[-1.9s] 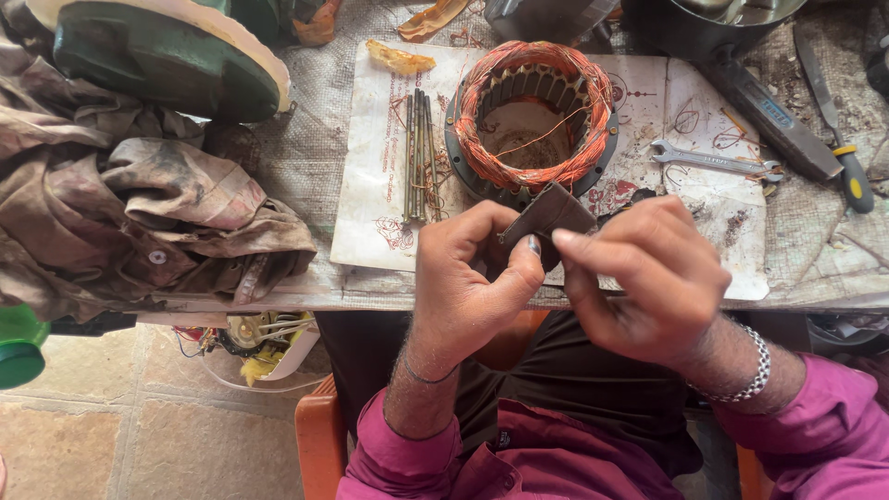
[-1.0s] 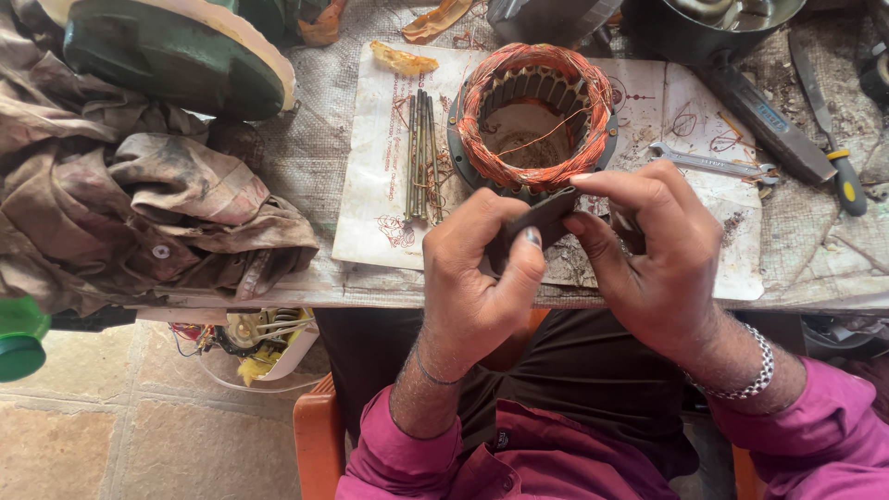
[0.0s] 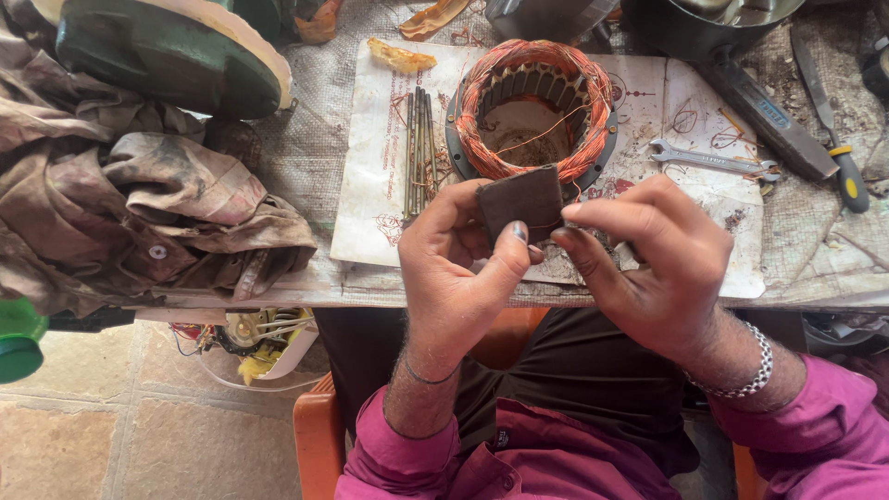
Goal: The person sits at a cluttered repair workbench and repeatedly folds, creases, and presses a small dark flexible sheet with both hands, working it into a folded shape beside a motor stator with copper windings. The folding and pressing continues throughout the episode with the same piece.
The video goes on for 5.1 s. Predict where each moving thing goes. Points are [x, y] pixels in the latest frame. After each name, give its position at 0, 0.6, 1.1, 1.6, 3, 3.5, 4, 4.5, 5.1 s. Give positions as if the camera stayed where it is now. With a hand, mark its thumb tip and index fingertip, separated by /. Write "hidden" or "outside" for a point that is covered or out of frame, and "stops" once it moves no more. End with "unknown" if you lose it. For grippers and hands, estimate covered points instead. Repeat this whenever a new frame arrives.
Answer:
small dark rectangular sheet: [521, 207] [518, 207] [526, 213] [537, 210] [526, 199] [549, 208] [524, 200] [531, 205] [532, 206]
left hand: [519, 229]/[510, 190] [522, 232]/[495, 182] [531, 242]/[515, 173] [546, 236]/[527, 173] [533, 219]/[496, 181] [556, 233]/[522, 178] [533, 222]/[487, 179] [541, 225]/[496, 182] [544, 229]/[497, 184]
right hand: [558, 230]/[576, 203] [599, 241]/[628, 222] [578, 223]/[587, 190] [580, 222]/[581, 189] [612, 212]/[636, 190] [594, 197]/[600, 179] [572, 223]/[590, 214] [580, 226]/[593, 216] [588, 220]/[603, 211]

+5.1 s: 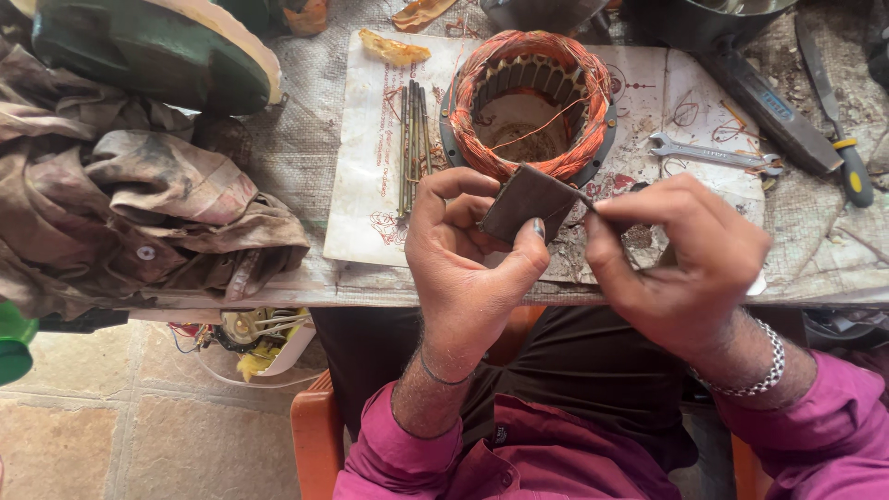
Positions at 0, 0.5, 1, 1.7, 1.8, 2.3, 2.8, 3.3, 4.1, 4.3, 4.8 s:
small dark rectangular sheet: [529, 204] [530, 205] [530, 205] [533, 205] [531, 204] [531, 205] [530, 203] [526, 203] [515, 197] stops
left hand: [542, 228]/[493, 181] [538, 225]/[490, 179] [537, 225]/[490, 179] [540, 224]/[493, 178] [539, 224]/[491, 178] [540, 227]/[487, 178] [536, 227]/[481, 176] [536, 223]/[481, 174] [526, 216]/[472, 168] [523, 217]/[470, 169] [519, 217]/[463, 167]
right hand: [588, 219]/[603, 209] [583, 231]/[595, 221] [583, 224]/[596, 217] [580, 221]/[594, 213] [581, 218]/[592, 210] [586, 215]/[601, 206] [581, 226]/[592, 216] [586, 219]/[598, 208] [575, 222]/[583, 206] [570, 222]/[580, 211] [567, 223]/[575, 208]

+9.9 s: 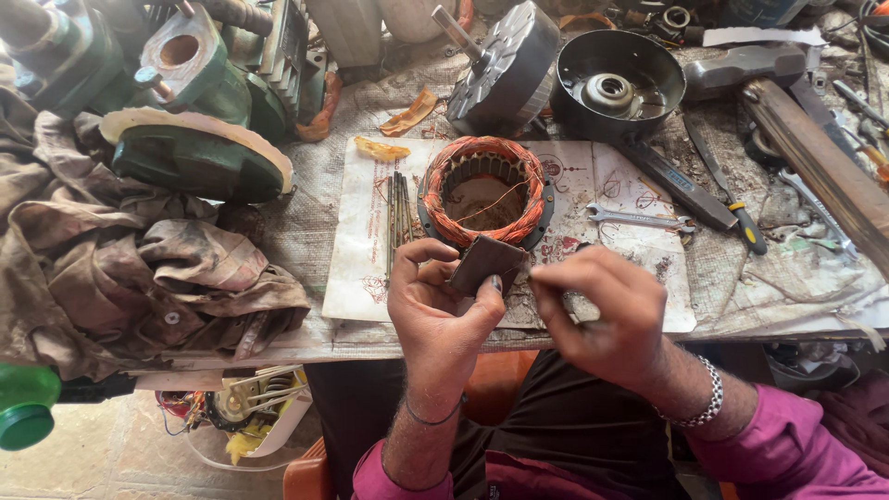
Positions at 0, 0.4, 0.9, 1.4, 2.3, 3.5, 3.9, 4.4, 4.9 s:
right hand: [533, 285]/[538, 272] [534, 284]/[536, 271] [535, 285]/[538, 272] [535, 285]/[537, 274] [536, 282]/[541, 273] [540, 278]/[545, 265] [537, 279]/[540, 269] [530, 280]/[525, 253] [527, 287]/[522, 270]

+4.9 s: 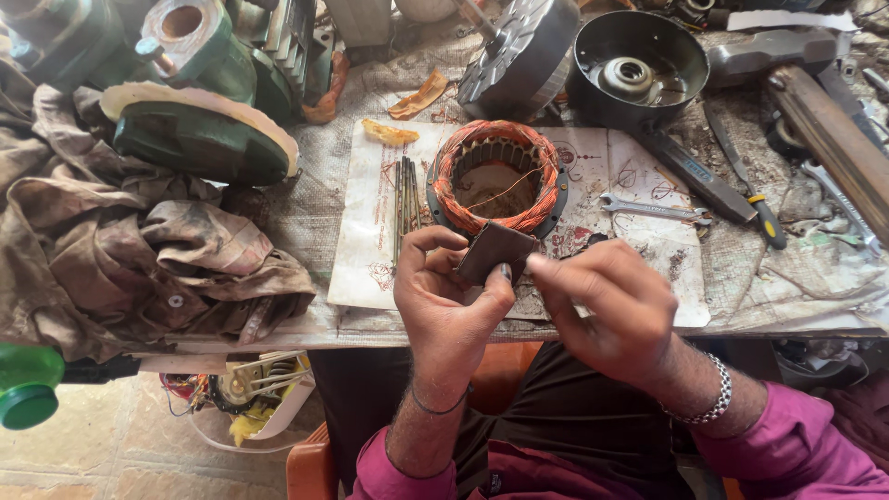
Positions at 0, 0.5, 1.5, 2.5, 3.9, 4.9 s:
small dark rectangular sheet: [497, 254] [496, 256] [495, 263] [492, 266] stops
left hand: [505, 270]/[461, 235] [505, 273]/[461, 238] [505, 278]/[462, 244] [502, 281]/[458, 249] stops
right hand: [541, 276]/[538, 257] [541, 272]/[540, 260] [531, 291]/[534, 279] [531, 289]/[535, 276] [528, 295]/[531, 280] [528, 297]/[529, 283]

